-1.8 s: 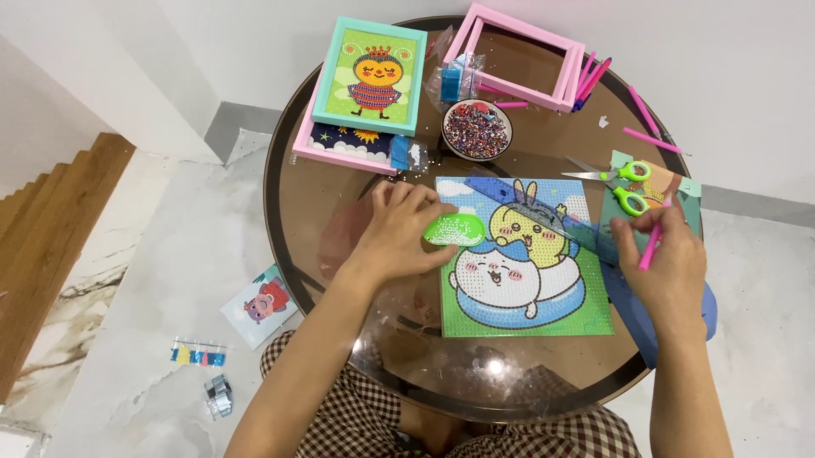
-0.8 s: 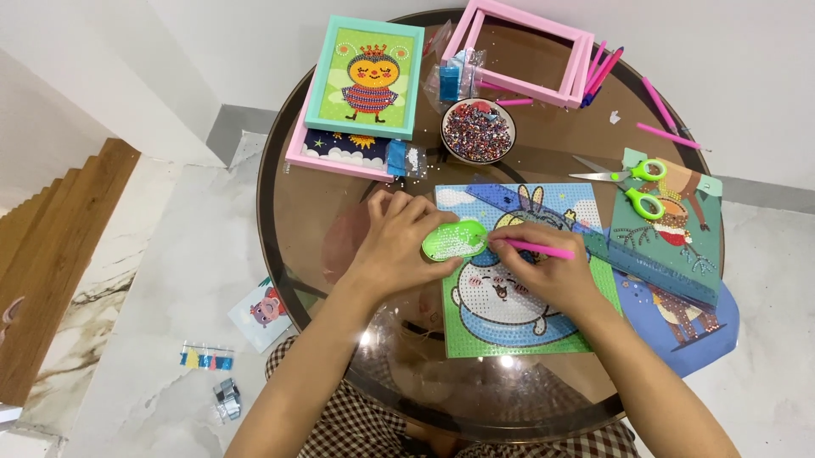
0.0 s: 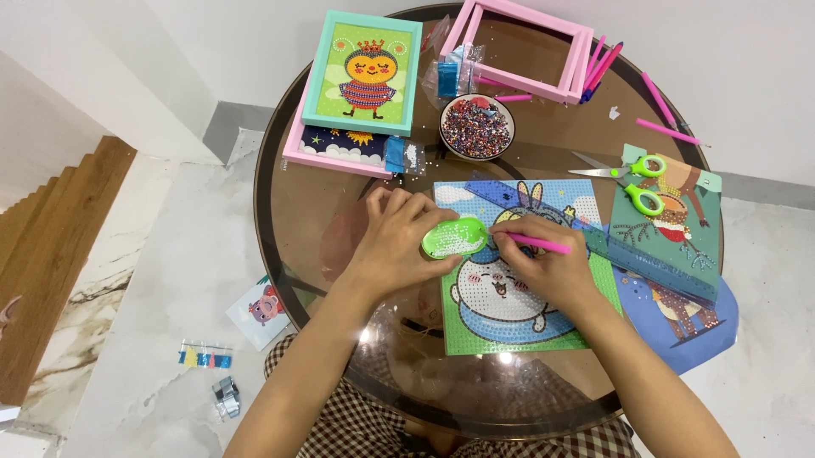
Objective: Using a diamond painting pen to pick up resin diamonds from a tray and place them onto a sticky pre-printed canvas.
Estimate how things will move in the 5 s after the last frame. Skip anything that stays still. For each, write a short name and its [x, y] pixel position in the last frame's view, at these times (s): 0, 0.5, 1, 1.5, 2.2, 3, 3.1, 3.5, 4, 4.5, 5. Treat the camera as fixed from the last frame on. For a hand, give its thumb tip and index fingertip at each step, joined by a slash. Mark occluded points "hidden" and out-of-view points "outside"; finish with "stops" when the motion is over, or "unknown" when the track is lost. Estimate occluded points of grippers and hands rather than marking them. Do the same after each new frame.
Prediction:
pink diamond painting pen: [531, 242] [551, 255] [536, 265] [535, 264] [691, 247] [673, 286] [657, 286] [690, 270] [654, 256] [539, 244] [530, 240]
translucent blue ruler: [591, 239] [591, 239] [591, 239] [591, 239] [591, 239] [597, 283] [597, 289] [606, 249] [601, 245] [592, 242] [592, 242]
left hand: [454, 256]/[451, 220] [452, 252]/[446, 215] [452, 252]/[445, 216] [453, 252]/[445, 216] [459, 255]/[447, 211] [470, 269]/[447, 170] [473, 281]/[453, 180] [456, 250]/[449, 183] [453, 260]/[450, 219] stops
right hand: [501, 234]/[492, 231] [516, 259]/[505, 258] [507, 274]/[500, 275] [506, 272]/[500, 274] [654, 224]/[627, 214] [625, 276]/[651, 273] [609, 280]/[637, 280] [640, 253]/[666, 265] [629, 233]/[649, 234] [498, 239]/[494, 234] [497, 232]/[487, 229]

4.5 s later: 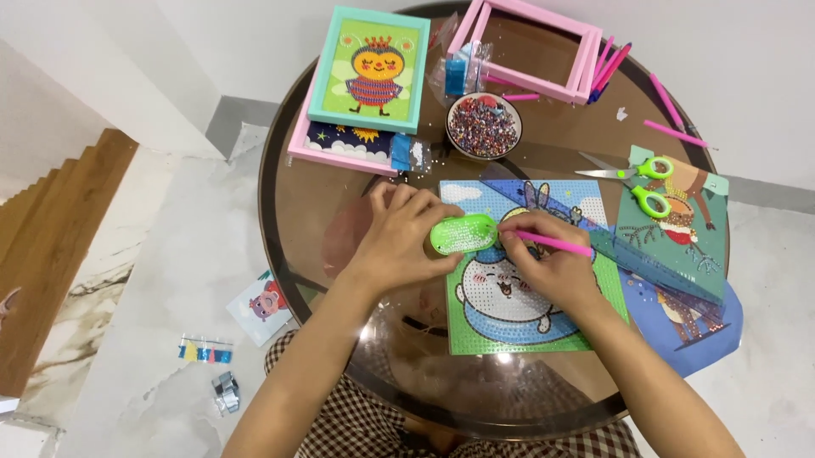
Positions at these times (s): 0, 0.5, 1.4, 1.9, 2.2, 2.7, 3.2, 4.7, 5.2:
pink diamond painting pen: [546, 242] [538, 237] [530, 280] [519, 289] [516, 289] [562, 251] [537, 253] [521, 292] [518, 292]
right hand: [505, 236]/[501, 231] [505, 229]/[494, 225] [495, 284]/[479, 282] [482, 294]/[474, 291] [480, 294]/[472, 291] [520, 247]/[512, 244] [502, 245]/[493, 242] [482, 297]/[474, 292] [481, 298]/[474, 294]

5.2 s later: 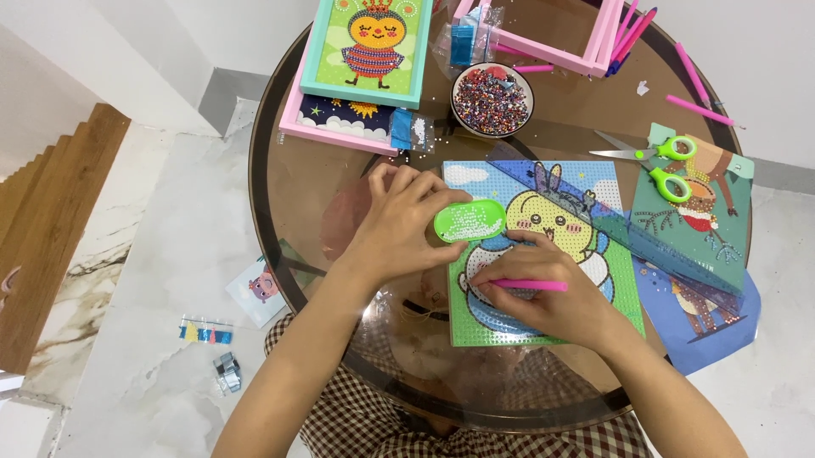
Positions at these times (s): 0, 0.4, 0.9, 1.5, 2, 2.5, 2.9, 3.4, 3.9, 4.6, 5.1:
pink diamond painting pen: [525, 284] [522, 287] [698, 259] [684, 294] [732, 242] [702, 245] [559, 242] [544, 227] [547, 219] [532, 269] [522, 277]
translucent blue ruler: [615, 226] [615, 226] [623, 231] [616, 296] [641, 205] [615, 228] stops
left hand: [461, 244]/[466, 199] [461, 244]/[464, 199] [461, 241]/[459, 197] [472, 291]/[452, 150] [458, 247]/[444, 159] [459, 245]/[456, 198] stops
right hand: [485, 290]/[478, 285] [483, 290]/[476, 285] [655, 250]/[675, 240] [626, 284]/[661, 283] [687, 216]/[716, 232] [670, 209]/[661, 198] [513, 223]/[509, 215] [499, 226]/[488, 218] [509, 217]/[500, 212] [493, 281]/[478, 284] [485, 291]/[477, 292]

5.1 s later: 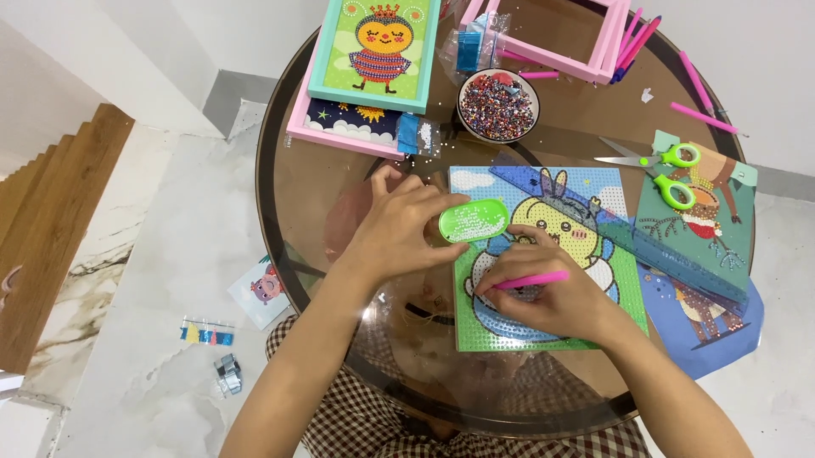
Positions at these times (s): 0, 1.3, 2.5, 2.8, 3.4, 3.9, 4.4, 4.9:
pink diamond painting pen: [526, 281] [727, 293] [634, 272] [562, 229] [555, 222] stops
translucent blue ruler: [618, 232] [640, 249] [623, 247] stops
left hand: [464, 243]/[466, 201] [444, 218]/[442, 145] [464, 246]/[464, 205] stops
right hand: [489, 294]/[481, 296] [681, 272]/[684, 262] [578, 248]/[555, 219] [518, 228]/[510, 223] stops

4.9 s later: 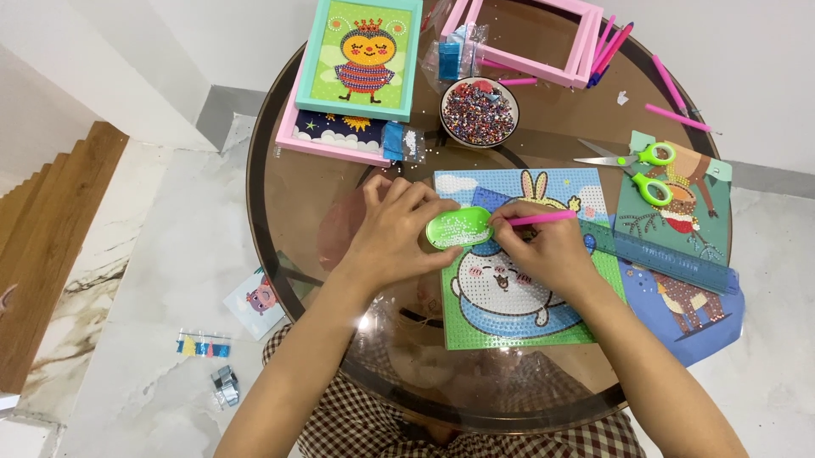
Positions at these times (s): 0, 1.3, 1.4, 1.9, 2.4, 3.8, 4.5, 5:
pink diamond painting pen: [535, 219] [545, 215] [548, 219] [532, 258] [525, 258] [695, 295] [668, 251] [605, 260]
translucent blue ruler: [602, 240] [602, 240] [602, 240] [602, 240] [602, 240] [620, 278] [621, 232] [597, 238]
left hand: [456, 248]/[454, 209] [454, 245]/[451, 207] [454, 245]/[451, 208] [455, 247]/[450, 207] [455, 245]/[451, 209] [439, 232]/[448, 178] [455, 264]/[448, 188] [454, 254]/[452, 213]
right hand: [502, 224]/[493, 225] [503, 224]/[496, 223] [505, 227]/[495, 225] [499, 272]/[493, 277] [497, 273]/[488, 275] [646, 276]/[663, 275] [634, 228]/[658, 234] [563, 226]/[532, 212]

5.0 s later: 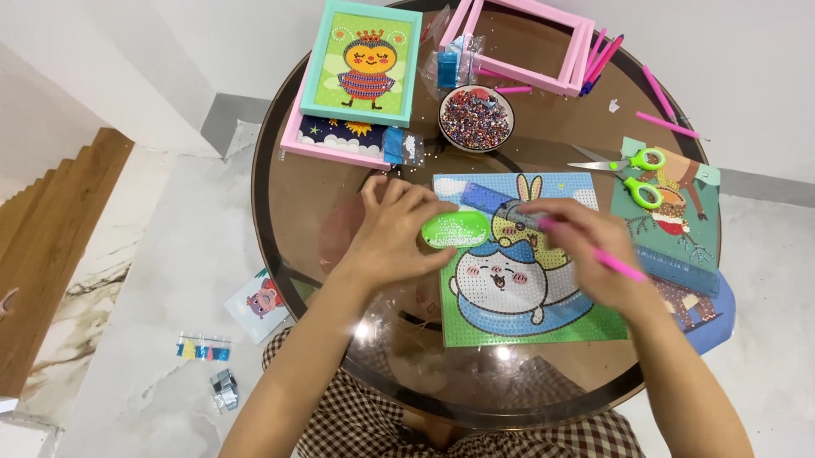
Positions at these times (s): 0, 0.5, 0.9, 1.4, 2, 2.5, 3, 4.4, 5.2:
pink diamond painting pen: [595, 253] [543, 223] [534, 224] [532, 222] [531, 220] [529, 221] [552, 227] [526, 271] [646, 258]
right hand: [556, 221]/[526, 209] [507, 221]/[496, 227] [502, 222]/[492, 227] [503, 221]/[491, 223] [501, 222]/[490, 221] [501, 220]/[489, 223] [513, 235]/[499, 240] [500, 279]/[493, 283] [608, 247]/[628, 244]

